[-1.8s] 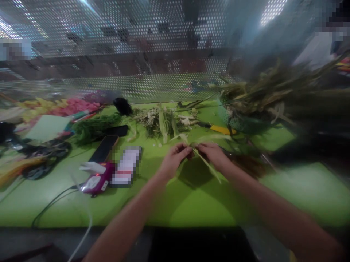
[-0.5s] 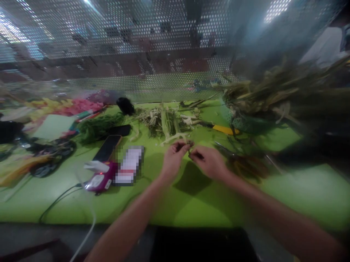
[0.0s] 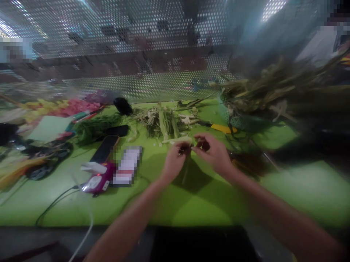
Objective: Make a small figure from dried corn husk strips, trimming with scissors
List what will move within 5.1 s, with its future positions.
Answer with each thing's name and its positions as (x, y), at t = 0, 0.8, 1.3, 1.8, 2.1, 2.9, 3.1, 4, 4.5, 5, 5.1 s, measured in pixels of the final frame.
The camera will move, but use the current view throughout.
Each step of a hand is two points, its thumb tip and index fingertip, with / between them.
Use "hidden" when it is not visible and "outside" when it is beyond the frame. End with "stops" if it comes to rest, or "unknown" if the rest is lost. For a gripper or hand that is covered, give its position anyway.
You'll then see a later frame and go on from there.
left hand: (189, 149)/(191, 148) (184, 144)/(187, 145) (185, 146)/(185, 146) (186, 146)/(185, 146) (188, 147)/(187, 147) (190, 149)/(190, 147) (191, 149)/(191, 147) (192, 152)/(190, 149) (191, 150)/(189, 149) (189, 148)/(187, 147) (188, 147)/(186, 147)
right hand: (193, 149)/(193, 141) (192, 151)/(189, 149) (193, 152)/(188, 154) (192, 153)/(189, 149) (191, 154)/(188, 152) (195, 146)/(197, 147) (195, 145)/(197, 146) (193, 149)/(197, 148) (192, 149)/(195, 148) (187, 156)/(191, 148) (188, 154)/(191, 148)

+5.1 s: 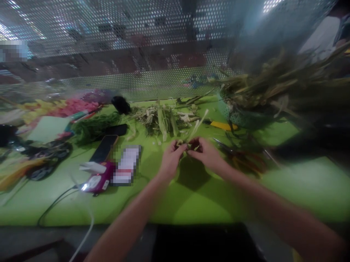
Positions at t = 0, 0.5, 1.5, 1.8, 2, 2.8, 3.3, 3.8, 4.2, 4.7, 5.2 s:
left hand: (187, 145)/(185, 145) (187, 148)/(186, 148) (186, 147)/(184, 149) (185, 145)/(183, 147) (186, 146)/(184, 150) (185, 152)/(186, 150) (189, 153)/(190, 150) (189, 154)/(190, 153) (191, 154)/(190, 152) (189, 149)/(192, 146) (186, 148)/(186, 150)
right hand: (188, 152)/(190, 146) (192, 152)/(192, 134) (197, 146)/(191, 141) (191, 148)/(190, 147) (197, 137)/(194, 137) (194, 150)/(196, 154) (194, 151)/(195, 156) (193, 150)/(190, 150) (192, 150)/(189, 152) (193, 147)/(192, 145) (198, 145)/(193, 141)

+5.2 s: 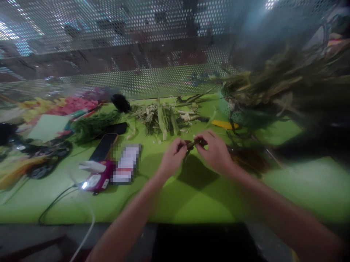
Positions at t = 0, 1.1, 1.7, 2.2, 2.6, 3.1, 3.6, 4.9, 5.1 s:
small woven corn husk figure: (190, 146) (191, 146) (178, 137) (193, 145) (194, 148) (194, 148) (195, 146) (193, 149) (192, 146)
left hand: (187, 147)/(186, 149) (193, 149)/(194, 149) (181, 140)/(182, 144) (191, 148)/(192, 150) (192, 147)/(192, 153) (199, 153)/(202, 152) (196, 149)/(196, 149) (197, 153)/(195, 151) (193, 149)/(192, 146)
right hand: (199, 144)/(194, 140) (196, 148)/(186, 142) (204, 141)/(202, 139) (194, 141)/(199, 144) (201, 134)/(206, 139) (194, 143)/(195, 143) (198, 138)/(198, 136) (195, 141)/(200, 144) (197, 139)/(201, 139)

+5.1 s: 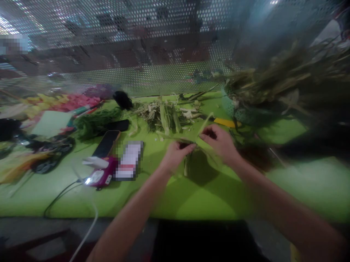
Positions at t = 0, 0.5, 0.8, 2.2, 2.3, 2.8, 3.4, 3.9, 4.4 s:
small woven corn husk figure: (195, 144) (188, 142) (188, 140) (185, 140) (185, 140) (194, 144) (195, 144) (198, 145) (194, 142)
left hand: (196, 146)/(194, 144) (189, 139)/(186, 139) (186, 136)/(189, 136) (183, 137)/(187, 138) (182, 137)/(186, 137) (192, 143)/(193, 143) (196, 146)/(191, 145) (199, 151)/(197, 150) (192, 142)/(192, 144)
right hand: (200, 137)/(203, 136) (189, 152)/(192, 152) (192, 150)/(192, 147) (195, 151)/(193, 150) (194, 150)/(193, 149) (198, 138)/(202, 139) (199, 138)/(201, 136) (196, 141)/(202, 142) (195, 140)/(198, 142)

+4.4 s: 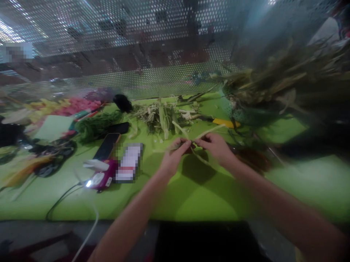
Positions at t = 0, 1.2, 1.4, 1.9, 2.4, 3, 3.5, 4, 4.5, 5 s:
left hand: (190, 143)/(190, 145) (189, 156)/(193, 141) (180, 142)/(188, 138) (189, 145)/(190, 150) (190, 143)/(192, 146) (190, 147)/(190, 149) (193, 145)/(193, 149) (194, 145)/(194, 151) (193, 147)/(193, 149) (198, 154)/(202, 153)

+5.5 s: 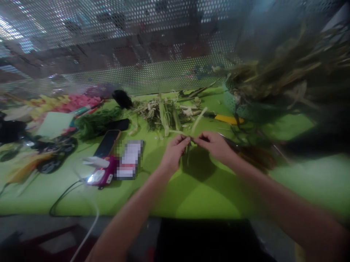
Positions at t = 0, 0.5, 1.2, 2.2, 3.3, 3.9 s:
left hand: (193, 138)/(191, 140) (191, 138)/(189, 139) (190, 138)/(189, 138) (190, 138)/(189, 139) (190, 139)/(190, 143) (192, 146)/(193, 148)
right hand: (192, 139)/(197, 144) (198, 138)/(195, 135) (187, 159)/(181, 158) (196, 140)/(196, 130) (196, 142)/(196, 141) (195, 143)/(192, 142)

